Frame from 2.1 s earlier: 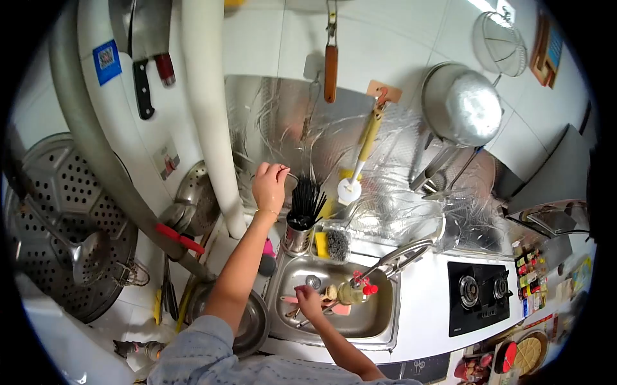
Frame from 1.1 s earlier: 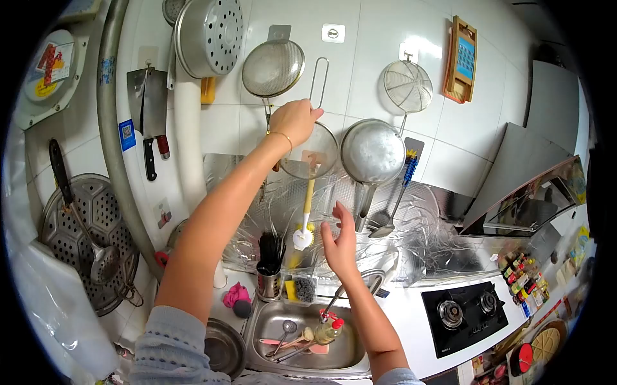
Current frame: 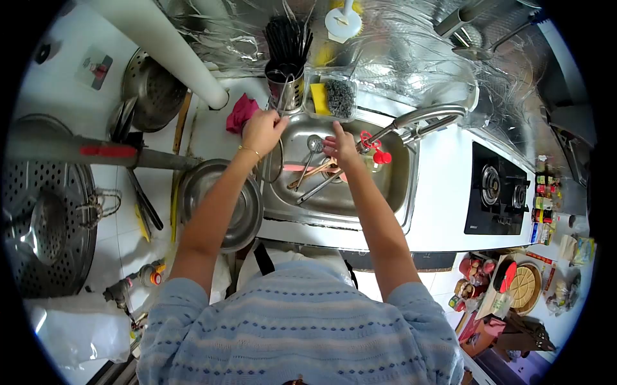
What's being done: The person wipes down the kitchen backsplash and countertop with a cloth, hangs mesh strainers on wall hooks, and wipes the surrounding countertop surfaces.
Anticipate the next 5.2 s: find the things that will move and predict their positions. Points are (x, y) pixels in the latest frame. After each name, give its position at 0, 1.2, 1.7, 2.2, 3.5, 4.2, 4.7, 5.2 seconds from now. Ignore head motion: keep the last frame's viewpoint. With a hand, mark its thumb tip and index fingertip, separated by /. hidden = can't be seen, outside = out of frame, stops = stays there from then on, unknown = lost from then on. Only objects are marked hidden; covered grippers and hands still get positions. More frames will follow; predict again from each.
fine mesh strainer with wire loop handle: (270, 157) (271, 139) (263, 144) (277, 150) (302, 122) (339, 55) hidden hidden
clear tray with yellow sponge and steel scourer: (333, 97) (314, 98) (319, 100) (303, 94) stops
left hand: (288, 117)/(276, 122) (279, 103)/(273, 107) (271, 106)/(266, 106) (285, 116)/(280, 113) (346, 73)/(350, 65) outside unknown
right hand: (335, 121)/(332, 128) (326, 115)/(318, 119) (330, 118)/(321, 123) (343, 94)/(345, 100) (358, 73)/(359, 63) outside unknown

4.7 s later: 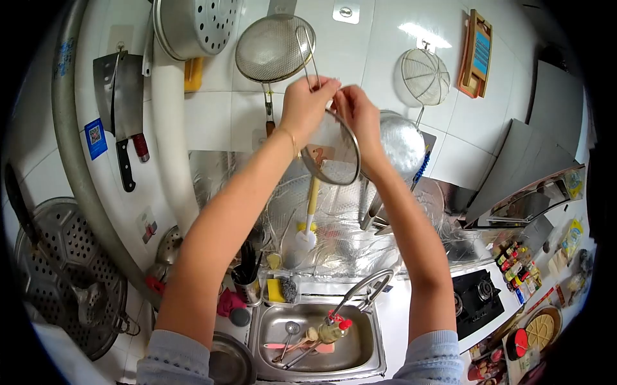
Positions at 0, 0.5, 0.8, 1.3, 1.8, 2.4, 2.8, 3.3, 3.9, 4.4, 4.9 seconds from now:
fine mesh strainer with wire loop handle: (331, 147) (341, 97) (338, 97) (342, 103) (339, 111) (337, 116) (335, 120) (335, 127) (335, 130) (342, 102) (334, 97)
left hand: (337, 82)/(337, 88) (346, 42)/(343, 48) (343, 46)/(341, 51) (347, 53)/(346, 56) (345, 60)/(345, 62) (344, 64)/(343, 67) (342, 70)/(342, 71) (343, 76)/(342, 78) (346, 78)/(345, 81) (367, 52)/(341, 63) (358, 55)/(336, 61)
right hand: (337, 92)/(340, 97) (351, 19)/(353, 26) (348, 20)/(349, 26) (348, 19)/(349, 23) (347, 18)/(350, 21) (344, 18)/(347, 21) (344, 19)/(346, 19) (343, 19)/(344, 20) (344, 21)/(350, 23) (365, 39)/(369, 37) (366, 40)/(363, 27)

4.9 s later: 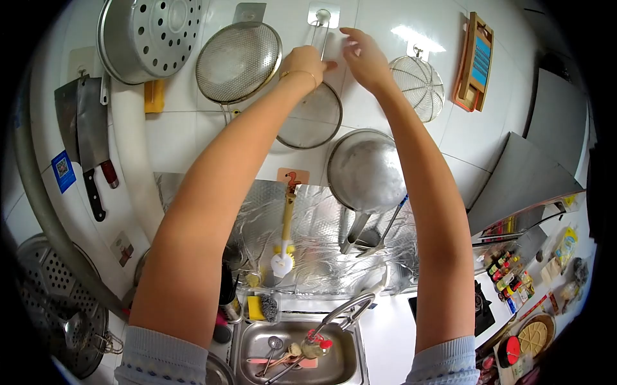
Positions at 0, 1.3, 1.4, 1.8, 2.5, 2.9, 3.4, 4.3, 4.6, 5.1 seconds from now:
clear tray with yellow sponge and steel scourer: (262, 307) (262, 307) (262, 307) (262, 307) (262, 307) (260, 306) (269, 320) (275, 356) (272, 355) (267, 353)
steel holder with black chopsticks: (230, 307) (230, 307) (230, 307) (230, 307) (230, 307) (226, 302) (241, 303) (248, 303) stops
pink cloth: (220, 321) (220, 321) (220, 321) (220, 321) (220, 321) (220, 321) (220, 321) (220, 317) (210, 295) (198, 313)
left hand: (335, 65)/(311, 73) (313, 138)/(298, 107) (306, 162)/(295, 134) (276, 271)/(272, 256) (241, 322)/(233, 320) (238, 308)/(214, 293) (251, 307)/(228, 292) (217, 318)/(218, 312) (216, 298)/(212, 291) (199, 317)/(197, 311)
right hand: (346, 47)/(343, 31) (358, 110)/(357, 83) (360, 159)/(361, 132) (318, 293)/(317, 282) (279, 330)/(281, 328) (276, 317)/(274, 320) (286, 337)/(286, 333) (303, 367)/(300, 370) (302, 368)/(298, 370) (297, 364)/(294, 366)

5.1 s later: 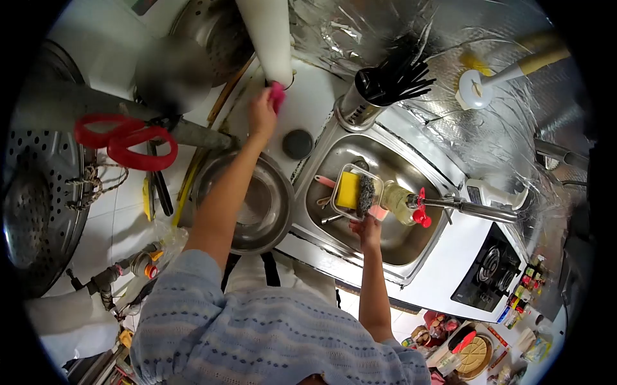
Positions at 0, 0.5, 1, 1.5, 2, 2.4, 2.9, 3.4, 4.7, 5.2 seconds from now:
clear tray with yellow sponge and steel scourer: (356, 193) (346, 188) (344, 177) (344, 177) (344, 177) (344, 177) (344, 177) (344, 177) (344, 177) hidden
pink cloth: (277, 95) (285, 111) (254, 90) (251, 110) (303, 113) (294, 142) (306, 116) (246, 106) stops
stainless steel bowl: (244, 202) (244, 202) (244, 202) (248, 203) (329, 210) (334, 225) (353, 244) (363, 253) (344, 224) (342, 218)
small round dark gray container: (297, 144) (297, 144) (297, 144) (297, 144) (297, 144) (288, 180) stops
left hand: (276, 101)/(276, 92) (289, 115)/(295, 107) (259, 87)/(259, 77) (250, 112)/(246, 97) (305, 119)/(327, 110) (300, 138)/(311, 128) (315, 123)/(329, 113) (259, 105)/(258, 91) (251, 102)/(243, 91) (259, 98)/(250, 88)
right hand: (369, 213)/(363, 212) (363, 205)/(357, 206) (361, 205)/(366, 206) (284, 213)/(289, 200) (359, 248)/(361, 240) (363, 260)/(364, 251) (373, 281)/(374, 274) (378, 288)/(380, 283) (367, 261)/(368, 254) (366, 254)/(367, 251)

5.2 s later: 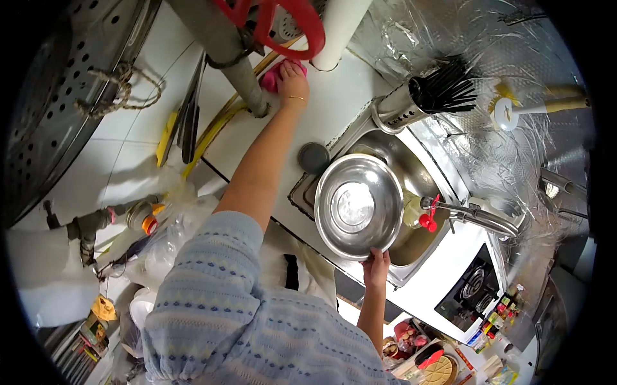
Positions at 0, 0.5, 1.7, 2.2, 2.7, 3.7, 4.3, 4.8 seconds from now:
pink cloth: (282, 76) (278, 88) (298, 120) stops
stainless steel bowl: (359, 207) (361, 199) (361, 188) (361, 189) (363, 186) (367, 195) (375, 189) (375, 189)
wooden spatula: (270, 60) (270, 60) (270, 60) (293, 55) (318, 85) (450, 199) (458, 311) (442, 362)
left hand: (300, 73)/(293, 61) (287, 92)/(274, 83) (298, 91)/(288, 76) (276, 65)/(271, 64) (304, 110)/(295, 105) (420, 217)/(419, 225) (446, 307)/(440, 316) (436, 359)/(430, 362)
right hand: (374, 247)/(375, 244) (378, 237)/(374, 238) (372, 230)/(370, 230) (370, 230)/(371, 230) (372, 227)/(374, 226) (378, 229)/(376, 226) (427, 306)/(424, 295) (433, 364)/(434, 357)

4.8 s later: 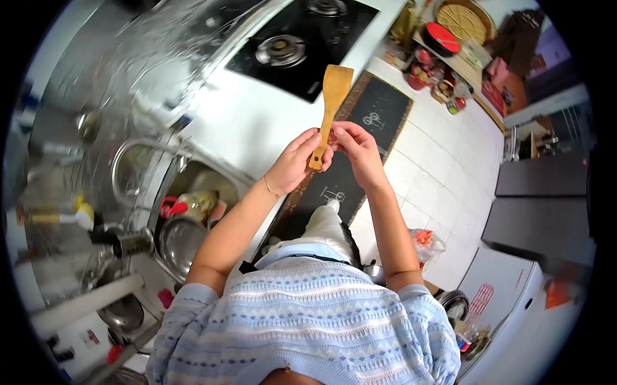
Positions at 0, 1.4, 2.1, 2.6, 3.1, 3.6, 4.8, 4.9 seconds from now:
wooden spatula: (330, 113) (441, 247) hidden hidden hidden hidden hidden hidden
left hand: (318, 134)/(333, 139) (432, 242)/(430, 237) (425, 240)/(424, 240) (423, 246)/(422, 246) (433, 252)/(432, 254) (372, 293)/(369, 293) (170, 293)/(163, 297) (166, 291)/(159, 296)
right hand: (340, 128)/(329, 127) (439, 245)/(436, 242) (416, 252)/(416, 251) (417, 249)/(416, 251) (425, 258)/(424, 261) (359, 293)/(356, 297) (167, 282)/(166, 280) (163, 284)/(164, 282)

